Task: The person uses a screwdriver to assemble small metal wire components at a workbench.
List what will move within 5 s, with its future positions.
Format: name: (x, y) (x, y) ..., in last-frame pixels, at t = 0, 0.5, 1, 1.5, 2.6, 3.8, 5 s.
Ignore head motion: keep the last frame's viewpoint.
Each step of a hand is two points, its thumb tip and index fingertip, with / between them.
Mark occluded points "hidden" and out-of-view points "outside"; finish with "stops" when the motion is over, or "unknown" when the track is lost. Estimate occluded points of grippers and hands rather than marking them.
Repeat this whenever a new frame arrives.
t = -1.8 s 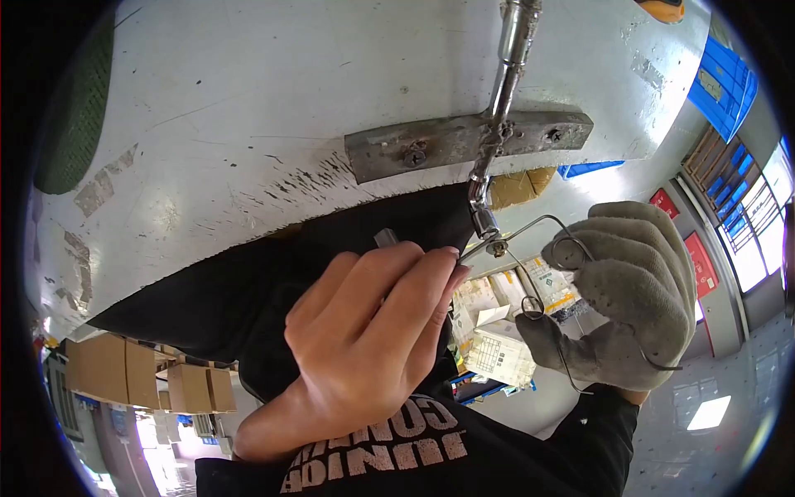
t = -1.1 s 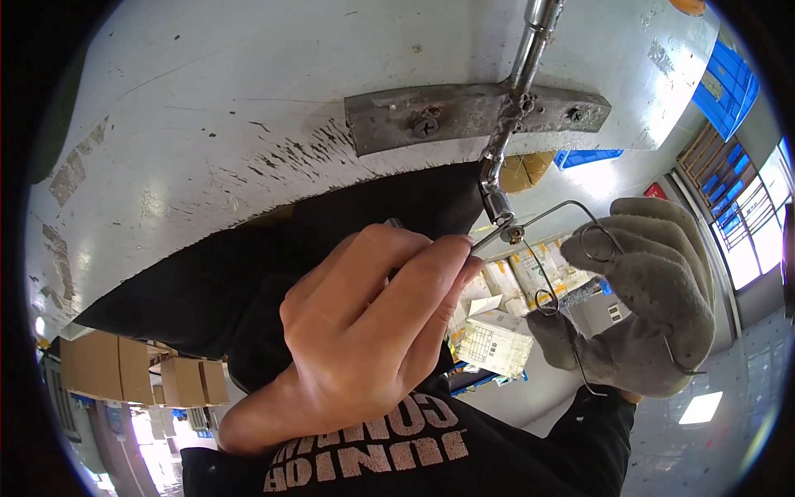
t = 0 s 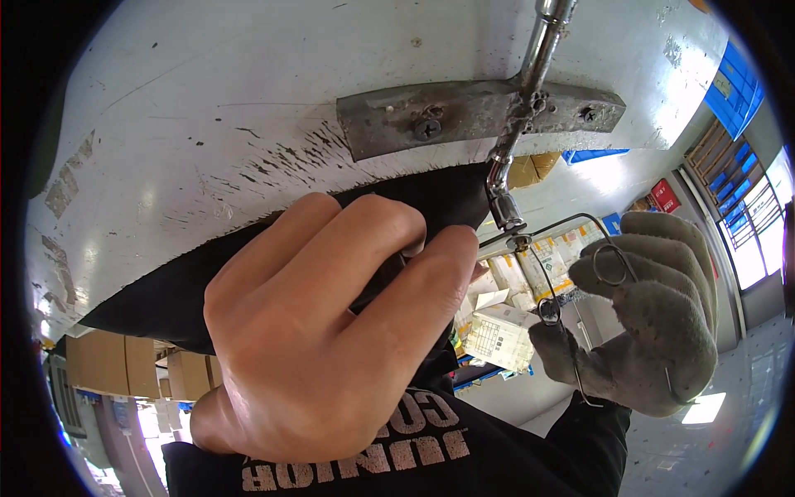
bent wire spring with two loops: (555, 246) (546, 238) (544, 236) (544, 239) (513, 184) (556, 276) (532, 218)
small flat metal strip: (492, 241) (489, 230) (487, 224) (481, 233) (456, 184) (447, 183) (452, 171)
left hand: (427, 275)/(445, 235) (411, 262)/(443, 214) (412, 260)/(436, 209) (438, 254)/(436, 230) (435, 209)/(428, 180) (423, 209)/(419, 178) (458, 205)/(454, 184)
right hand: (529, 332)/(608, 282) (523, 325)/(589, 272) (520, 342)/(573, 273) (520, 332)/(587, 233) (561, 191)/(563, 189) (545, 350)/(527, 292) (537, 221)/(554, 259)

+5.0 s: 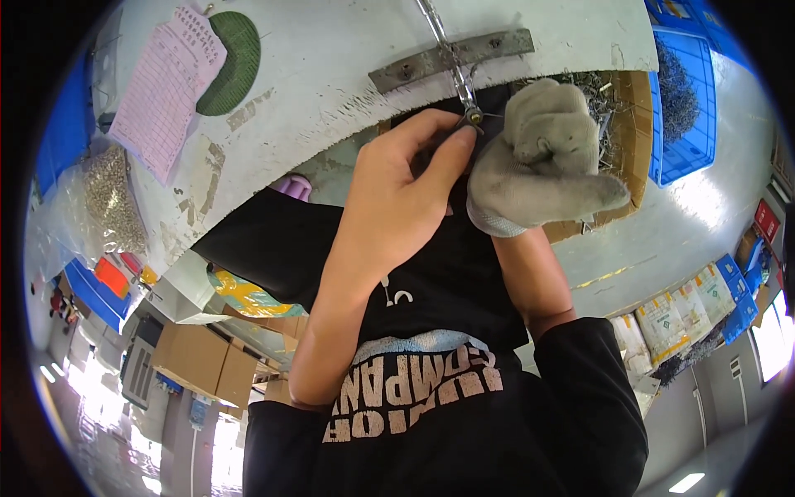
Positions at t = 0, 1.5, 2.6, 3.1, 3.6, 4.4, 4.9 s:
orange and black screwdriver: hidden hidden outside (769, 209) (677, 257) (748, 359) (706, 260)
left hand: (469, 139)/(476, 138) (464, 123)/(466, 143) (474, 132)/(470, 137) (471, 121)/(470, 140) (478, 130)/(474, 148) (481, 128)/(473, 145) (474, 125)/(470, 142)
right hand: (506, 123)/(525, 142) (491, 138)/(537, 89) outside unknown

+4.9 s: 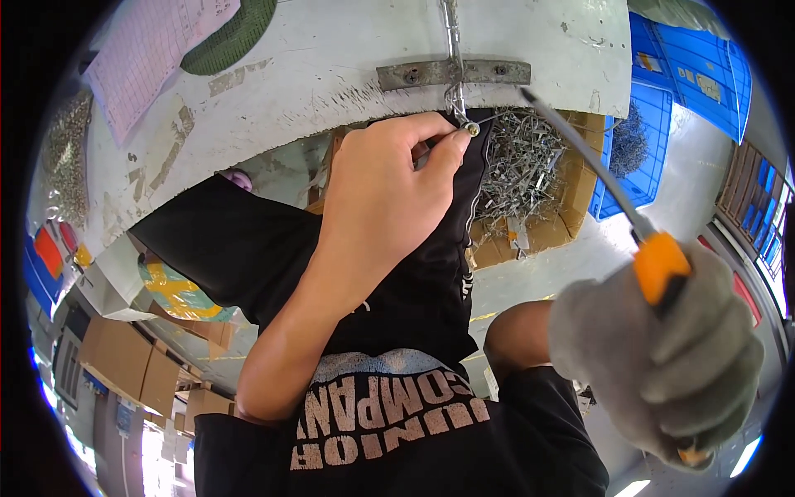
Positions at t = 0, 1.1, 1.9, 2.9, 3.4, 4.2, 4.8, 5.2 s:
orange and black screwdriver: (662, 273) (628, 282) (657, 239) (597, 259) (589, 267) (607, 269) (604, 266) (621, 242)
bent wire spring with two loops: (478, 122) (473, 132) (457, 142) (456, 139) (457, 132) (465, 134) (468, 134) (473, 125)
left hand: (461, 139)/(450, 155) (455, 144)/(446, 163) (449, 152)/(444, 172) (447, 153)/(444, 171) (452, 149)/(446, 168) (457, 148)/(446, 169) (452, 149)/(448, 165) (462, 147)/(456, 166)
right hand: (692, 464)/(675, 436) (649, 457)/(619, 438) (677, 361)/(632, 358) (688, 371)/(687, 354) (669, 398)/(672, 379) (714, 383)/(706, 363) (714, 191)/(717, 233) (691, 174)/(709, 206)

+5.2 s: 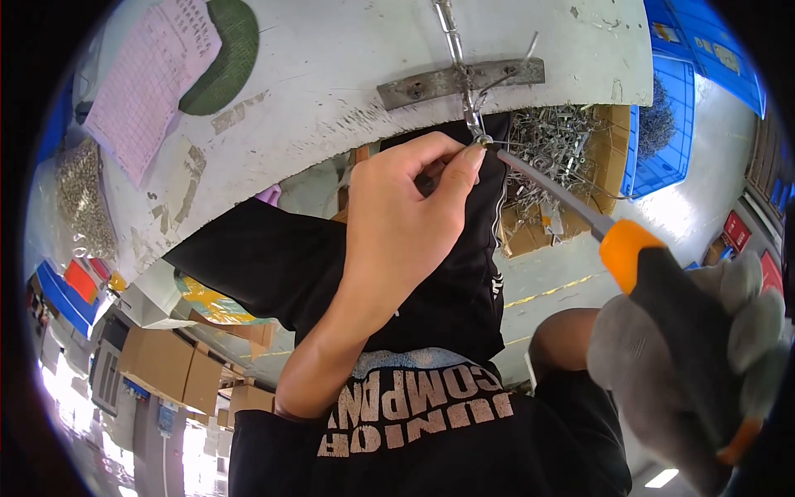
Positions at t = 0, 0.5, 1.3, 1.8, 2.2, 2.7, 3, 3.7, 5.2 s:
orange and black screwdriver: (640, 267) (656, 190) (657, 244) (647, 248) (639, 257) (616, 299) (622, 273) (608, 302) (594, 309)
bent wire spring with two loops: (486, 130) (487, 99) (502, 90) (500, 90) (514, 96) (521, 101) (514, 105) (511, 97) (523, 100)
left hand: (476, 156)/(473, 174) (480, 148)/(470, 156) (488, 143)/(484, 151) (489, 148)/(480, 153) (488, 164)/(471, 144) (479, 170)/(462, 144) (472, 161)/(459, 132) (502, 148)/(492, 136) (502, 143)/(493, 111)

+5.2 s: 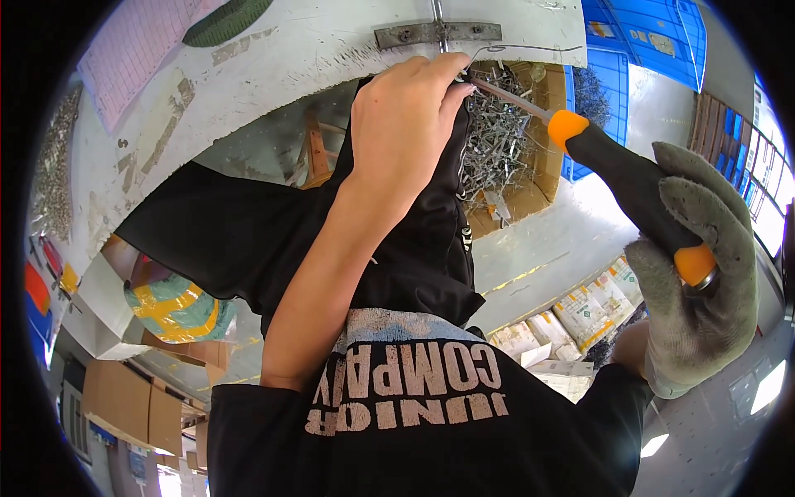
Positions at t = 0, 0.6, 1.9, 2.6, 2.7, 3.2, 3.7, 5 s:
orange and black screwdriver: (586, 144) (585, 133) (597, 92) (590, 102) (599, 98) (591, 95) (595, 99) (581, 98)
bent wire spring with two loops: (487, 52) (474, 46) (469, 42) (468, 40) (468, 41) (465, 39) (479, 44) (472, 40)
left hand: (470, 88)/(462, 61) (472, 90)/(458, 71) (475, 87)/(455, 71) (478, 86)/(457, 69) (477, 85)/(458, 69) (474, 83)/(454, 69) (486, 87)/(465, 73) (478, 85)/(458, 74)
right hand: (628, 256)/(669, 185) (627, 272)/(694, 173) (661, 167)/(693, 91) (683, 168)/(690, 114) (684, 167)/(699, 122) (657, 154)/(689, 82) (671, 161)/(683, 106) (631, 183)/(653, 107)

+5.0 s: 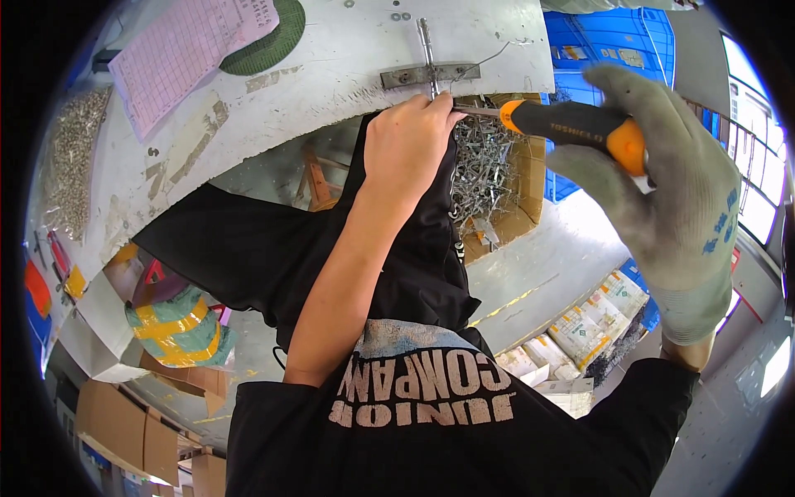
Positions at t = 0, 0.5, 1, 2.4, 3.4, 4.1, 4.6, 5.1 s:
orange and black screwdriver: (537, 119) (537, 127) (545, 130) (525, 161) (383, 297) (429, 320) (416, 323) (467, 260)
bent wire spring with two loops: (457, 80) (459, 82) (461, 80) (442, 94) (428, 126) (429, 128) (423, 126) (433, 116)
left hand: (463, 118)/(446, 110) (466, 117)/(449, 109) (461, 117)/(447, 106) (450, 122)/(439, 104) (430, 136)/(425, 104) (433, 137)/(426, 100) (418, 133)/(419, 99) (440, 125)/(432, 96)
right hand: (581, 175)/(588, 117) (606, 189)/(589, 138) (576, 185)/(586, 111) (554, 236)/(561, 209) (351, 345)/(365, 311) (338, 321)/(346, 294) (359, 335)/(366, 309) (426, 341)/(430, 321)

